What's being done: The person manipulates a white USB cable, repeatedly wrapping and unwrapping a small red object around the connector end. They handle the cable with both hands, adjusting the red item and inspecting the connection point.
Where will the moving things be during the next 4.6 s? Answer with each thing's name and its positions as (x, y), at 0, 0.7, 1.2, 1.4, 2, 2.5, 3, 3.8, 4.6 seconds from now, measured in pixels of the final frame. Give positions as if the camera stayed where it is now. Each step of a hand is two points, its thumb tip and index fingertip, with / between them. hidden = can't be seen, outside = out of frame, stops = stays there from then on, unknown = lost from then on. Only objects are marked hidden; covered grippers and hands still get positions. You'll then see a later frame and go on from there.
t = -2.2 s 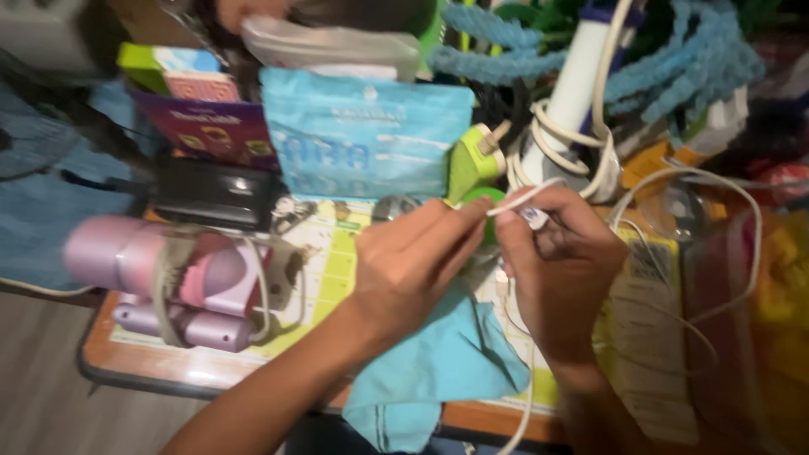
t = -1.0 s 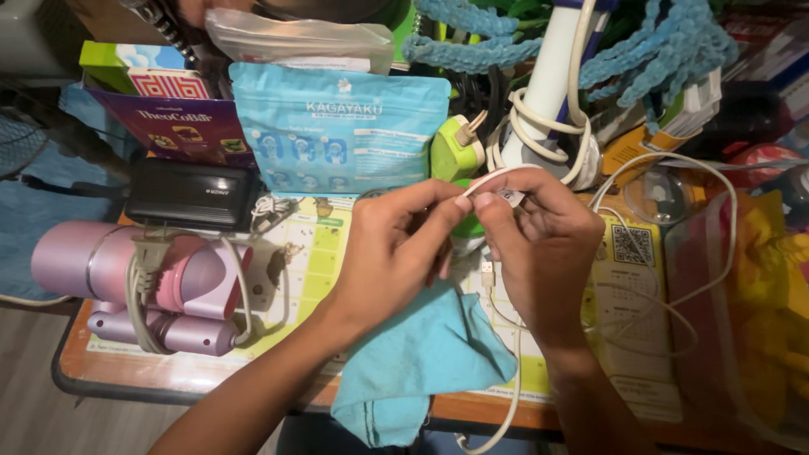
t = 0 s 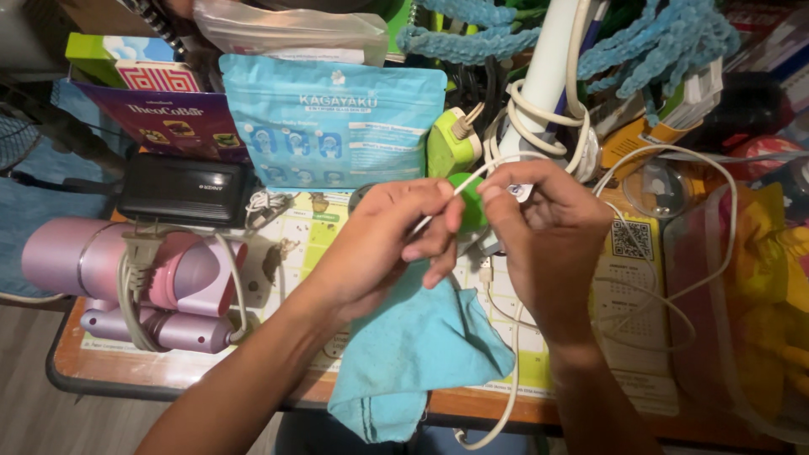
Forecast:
white USB cable: (483, 168) (472, 113) (476, 142) (452, 148) (463, 158) (466, 160) (466, 159) (566, 199) (479, 181)
small clear sticker with red and white print: (520, 192) (510, 187) (497, 191) (508, 188) (518, 196) (507, 201) (508, 204) (524, 226) hidden
small white sticker backing paper: (521, 192) (513, 187) (501, 191) (511, 187) (523, 195) (513, 199) (513, 203) (641, 346) hidden
left hand: (445, 186)/(452, 229) (434, 172)/(451, 183) (450, 187)/(448, 156) (439, 178)/(432, 124) (465, 217)/(470, 193) (467, 221)/(466, 195) (466, 221)/(471, 191) (496, 229)/(502, 213) (482, 223)/(475, 215)
right hand: (493, 190)/(491, 181) (491, 191)/(481, 176) (484, 194)/(468, 179) (479, 194)/(476, 183) (489, 206)/(499, 196) (482, 215)/(487, 202) (483, 208)/(483, 203) (617, 315)/(619, 320) outside

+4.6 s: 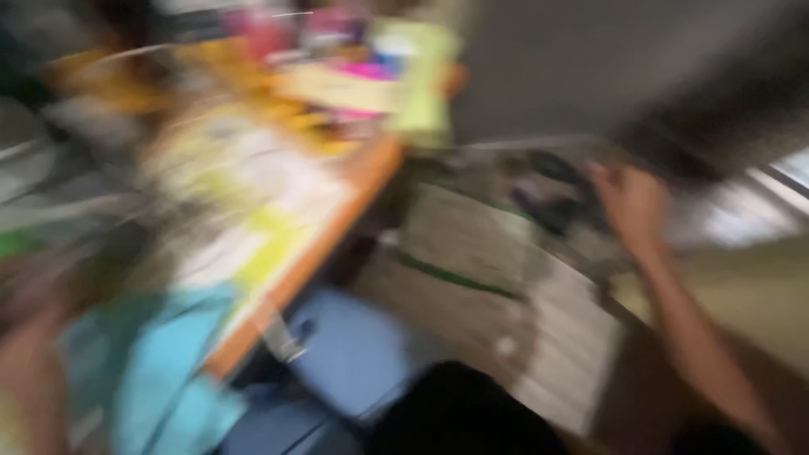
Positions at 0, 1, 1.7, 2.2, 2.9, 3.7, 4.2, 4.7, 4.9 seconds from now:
white USB cable: (63, 205) (35, 193) (39, 174) (68, 174) (70, 168) (56, 158) (34, 159) (24, 165) (27, 162)
small clear sticker with red and white print: hidden (63, 209) (84, 148) (96, 165) (100, 143) (108, 153) (93, 148) (92, 164) (96, 164)
left hand: (118, 229)/(106, 230) (56, 227)/(54, 212) (31, 209)/(13, 204) (47, 202)/(77, 206) (58, 203)/(93, 205) (58, 201)/(85, 200) (35, 204)/(69, 200) (24, 206)/(60, 203) (29, 207)/(60, 204)
right hand: (586, 169)/(605, 180) (74, 209)/(48, 185) (100, 144)/(77, 134) (107, 161)/(94, 147) (105, 138)/(93, 126) (99, 129)/(102, 144) (92, 127)/(85, 135) (88, 152)/(89, 152) (91, 159)/(78, 153)

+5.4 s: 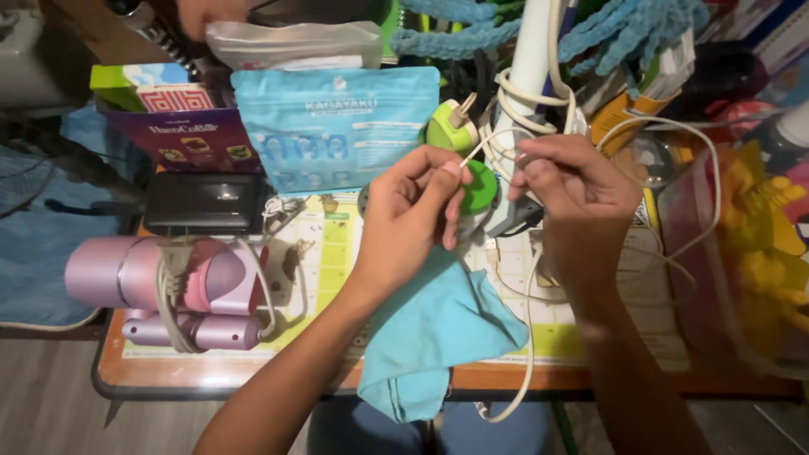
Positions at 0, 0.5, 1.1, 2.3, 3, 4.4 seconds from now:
white USB cable: (487, 139) (506, 152) (519, 158) (508, 165) stops
left hand: (454, 168)/(467, 181) (471, 180)/(484, 189) (488, 196)/(495, 197) (487, 198)/(491, 206) stops
right hand: (533, 162)/(528, 143) (528, 170)/(526, 149) (526, 174)/(540, 157) (517, 179)/(530, 162) (514, 177)/(532, 154) (514, 179)/(528, 154)

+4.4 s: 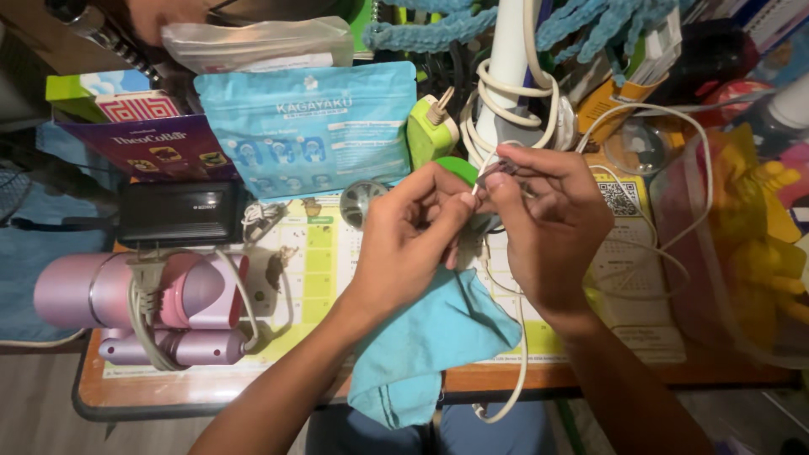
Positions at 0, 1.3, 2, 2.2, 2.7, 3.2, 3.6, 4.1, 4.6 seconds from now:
white USB cable: (488, 162) (488, 154) (478, 148) (480, 154) (485, 165) (481, 166) (484, 164) (479, 161) (479, 156)
small clear sticker with red and white print: (498, 167) (500, 171) (473, 183) stops
left hand: (468, 198)/(471, 208) (451, 186)/(465, 195) (439, 181)/(450, 187) (449, 187)/(455, 188) (453, 196)/(447, 191) (452, 194)/(446, 191) (455, 197)/(447, 191) (456, 200)/(449, 194) (450, 189)/(455, 196)
right hand: (497, 179)/(511, 151) (508, 176)/(514, 137) (469, 199)/(482, 170) (470, 199)/(479, 176) (473, 198)/(477, 183) stops

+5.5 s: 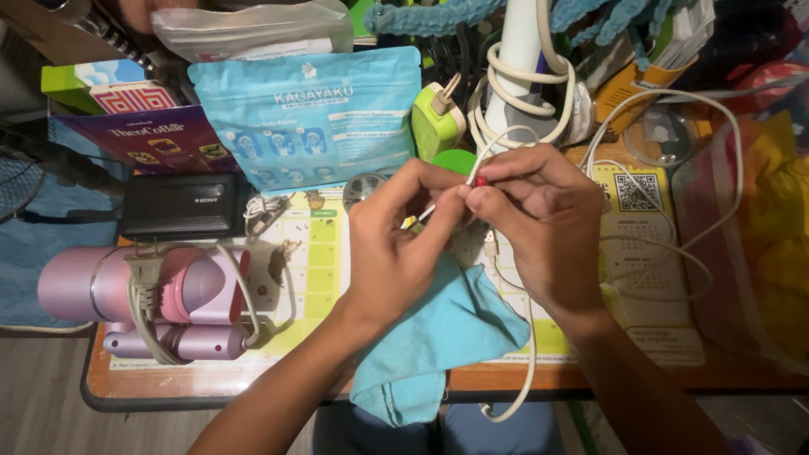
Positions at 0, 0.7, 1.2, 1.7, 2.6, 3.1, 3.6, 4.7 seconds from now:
white USB cable: (487, 150) (487, 152) (489, 150) (482, 161) (451, 155) (486, 165) (473, 183) (473, 186)
small clear sticker with red and white print: (480, 181) (481, 181) (484, 177) (494, 165) (510, 159) (509, 168) (499, 167) (497, 170)
left hand: (460, 192)/(461, 191) (459, 192)/(461, 192) (447, 178)/(459, 190) (451, 189)/(458, 193) (448, 185)/(443, 166) (457, 191)/(457, 180) (456, 191)/(463, 183) (456, 189)/(469, 189)
right hand: (479, 190)/(490, 175) (482, 188)/(488, 175) (482, 190)/(496, 165) (492, 176)/(503, 165) (512, 166)/(527, 140) (518, 175)/(539, 133) (508, 177)/(518, 148) (503, 176)/(517, 147)

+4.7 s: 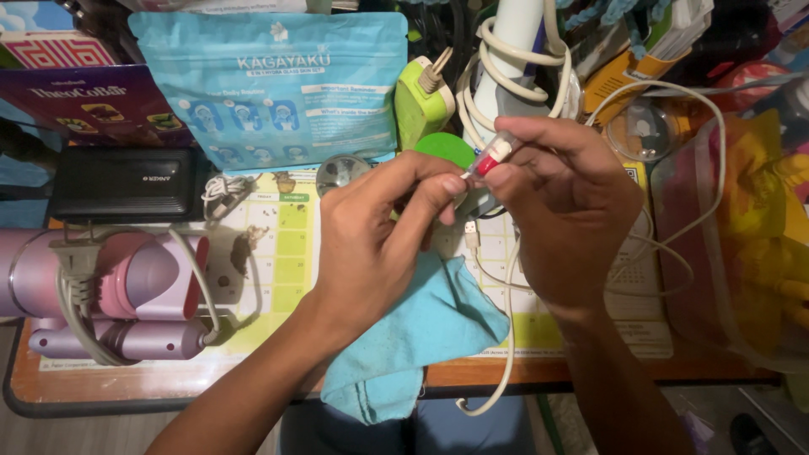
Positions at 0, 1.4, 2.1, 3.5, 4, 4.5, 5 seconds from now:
white USB cable: (466, 174) (479, 146) (476, 165) (477, 170) (474, 172) (475, 167) (470, 157)
right hand: (498, 165)/(515, 134) (510, 158)/(527, 128) (505, 166)/(533, 143) (511, 169)/(536, 143) (500, 173)/(521, 144) (507, 169)/(513, 133) (502, 167)/(511, 121)

